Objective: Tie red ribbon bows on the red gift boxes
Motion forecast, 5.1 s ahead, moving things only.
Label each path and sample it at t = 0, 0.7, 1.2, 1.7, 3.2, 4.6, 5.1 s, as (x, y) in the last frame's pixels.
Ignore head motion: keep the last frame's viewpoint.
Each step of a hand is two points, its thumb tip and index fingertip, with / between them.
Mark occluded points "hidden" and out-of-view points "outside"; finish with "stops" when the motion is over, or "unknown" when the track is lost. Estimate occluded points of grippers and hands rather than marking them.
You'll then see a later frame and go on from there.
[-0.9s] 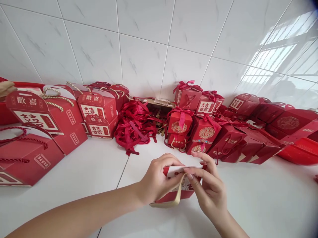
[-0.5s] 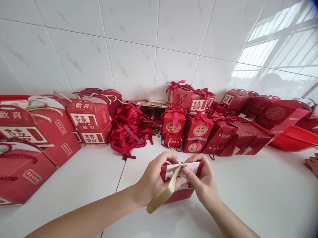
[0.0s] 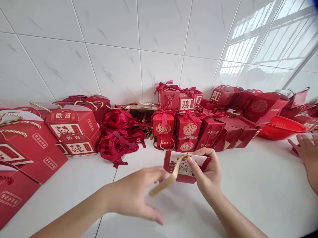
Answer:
red gift box with white illustrated flap and gold strap: (183, 168) (166, 184) (172, 178) (173, 177) (173, 177) (167, 177) (170, 177)
left hand: (163, 214)/(173, 185) (143, 170)/(150, 167) (165, 195)/(177, 190) (165, 192)/(169, 190) (167, 186)/(170, 185) (167, 192)/(167, 197) (168, 188)/(168, 192)
right hand: (189, 158)/(198, 158) (174, 201)/(184, 194) (176, 192)/(185, 188) (177, 188)/(186, 186) (176, 187)/(185, 184) (176, 190)/(183, 192) (177, 185)/(184, 191)

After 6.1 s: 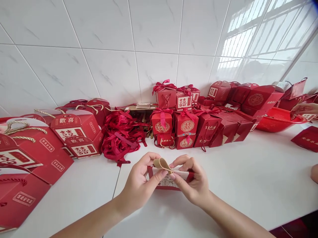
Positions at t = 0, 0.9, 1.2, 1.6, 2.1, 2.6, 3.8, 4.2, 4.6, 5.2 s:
red gift box with white illustrated flap and gold strap: (169, 178) (166, 181) (168, 182) (172, 179) (172, 175) (192, 168) (218, 95) (216, 96) (220, 97) (220, 97)
left hand: (167, 169)/(163, 166) (166, 188)/(172, 187) (167, 192)/(171, 180) (164, 184)/(168, 162) (170, 188)/(171, 166) (168, 203)/(166, 158) (165, 195)/(167, 164) (165, 196)/(167, 163) (160, 176)/(162, 165) (119, 168)/(123, 168)
right hand: (173, 174)/(183, 176) (167, 192)/(160, 183) (163, 199)/(162, 194) (173, 164)/(174, 165) (176, 168)/(177, 156) (207, 184)/(202, 162) (217, 102)/(224, 101) (220, 99)/(230, 96) unknown

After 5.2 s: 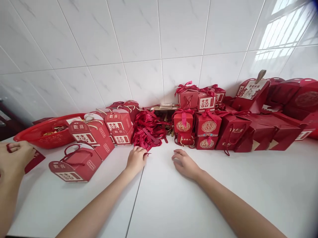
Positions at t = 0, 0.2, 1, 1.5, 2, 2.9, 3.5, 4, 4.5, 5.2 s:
short dark red ribbon strip: (147, 153) (155, 155) (168, 157) (164, 164) (166, 168) (164, 173) (170, 171) (171, 170) (165, 167) (129, 153)
left hand: (146, 155)/(149, 155) (158, 157)/(159, 158) (160, 160)/(158, 163) (165, 165)/(166, 159) (166, 168)/(167, 162) (170, 176)/(167, 160) (167, 167)/(171, 169) (165, 165)/(167, 168) (165, 167)/(166, 170) (158, 159)/(160, 155)
right hand: (176, 163)/(172, 159) (172, 165)/(169, 159) (178, 151)/(179, 155) (173, 164)/(168, 160) (169, 169)/(167, 170) (167, 175)/(165, 176) (169, 166)/(165, 167) (168, 165)/(165, 166) (166, 167)/(164, 168) (179, 156)/(174, 157)

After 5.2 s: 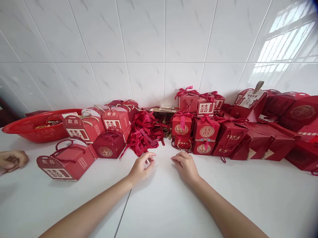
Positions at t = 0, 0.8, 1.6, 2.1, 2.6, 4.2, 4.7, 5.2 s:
red double-happiness gift box with gold rope handles: (83, 128) (64, 121) (165, 168) (166, 170) (161, 170) (161, 170) (161, 170) (162, 178)
long red satin ribbon: hidden hidden hidden hidden hidden (160, 226) (169, 231) (178, 236)
left hand: (153, 161)/(156, 157) (79, 121)/(30, 110) (152, 163)/(152, 152) (151, 159)/(150, 172) unknown
right hand: (175, 160)/(170, 160) (181, 159)/(177, 155) (181, 155)/(174, 153) (178, 155)/(177, 165) (179, 158)/(182, 170) outside unknown

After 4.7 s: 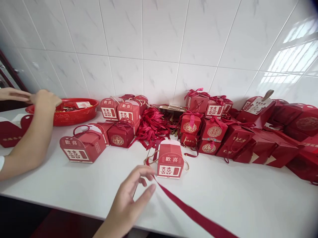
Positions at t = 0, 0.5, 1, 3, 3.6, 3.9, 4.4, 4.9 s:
red double-happiness gift box with gold rope handles: (170, 161) (171, 167) (174, 185) (174, 190) (172, 193) (172, 192) (173, 196) (179, 204)
long red satin ribbon: (184, 202) (190, 207) (197, 212) (227, 220) (181, 186) (181, 187) (180, 187) (181, 190)
left hand: (154, 185)/(156, 175) (170, 168)/(167, 176) (172, 201)/(171, 209) (157, 175)/(159, 169) (153, 173)/(153, 173) (154, 171)/(153, 172) (155, 173)/(153, 174) (157, 170)/(161, 180)

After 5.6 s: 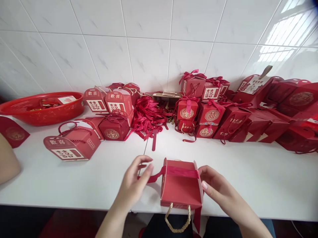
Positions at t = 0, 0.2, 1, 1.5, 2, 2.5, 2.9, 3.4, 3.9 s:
long red satin ribbon: (179, 172) (182, 170) (182, 173) (182, 176) (182, 174) (186, 173) (184, 176) (183, 171) (183, 171)
left hand: (152, 163)/(152, 162) (167, 165)/(162, 166) (170, 169)/(165, 165) (170, 169)/(155, 177) (170, 168)/(156, 175) (172, 167)/(159, 177) (170, 167)/(160, 176) (163, 194)/(166, 205) (154, 166)/(152, 154)
right hand: (200, 179)/(196, 181) (198, 180)/(200, 185) (197, 176)/(204, 179) (197, 174)/(208, 184) (198, 172)/(218, 175) (206, 167)/(223, 180) (203, 175)/(221, 184) (206, 193)/(205, 208) (215, 174)/(212, 172)

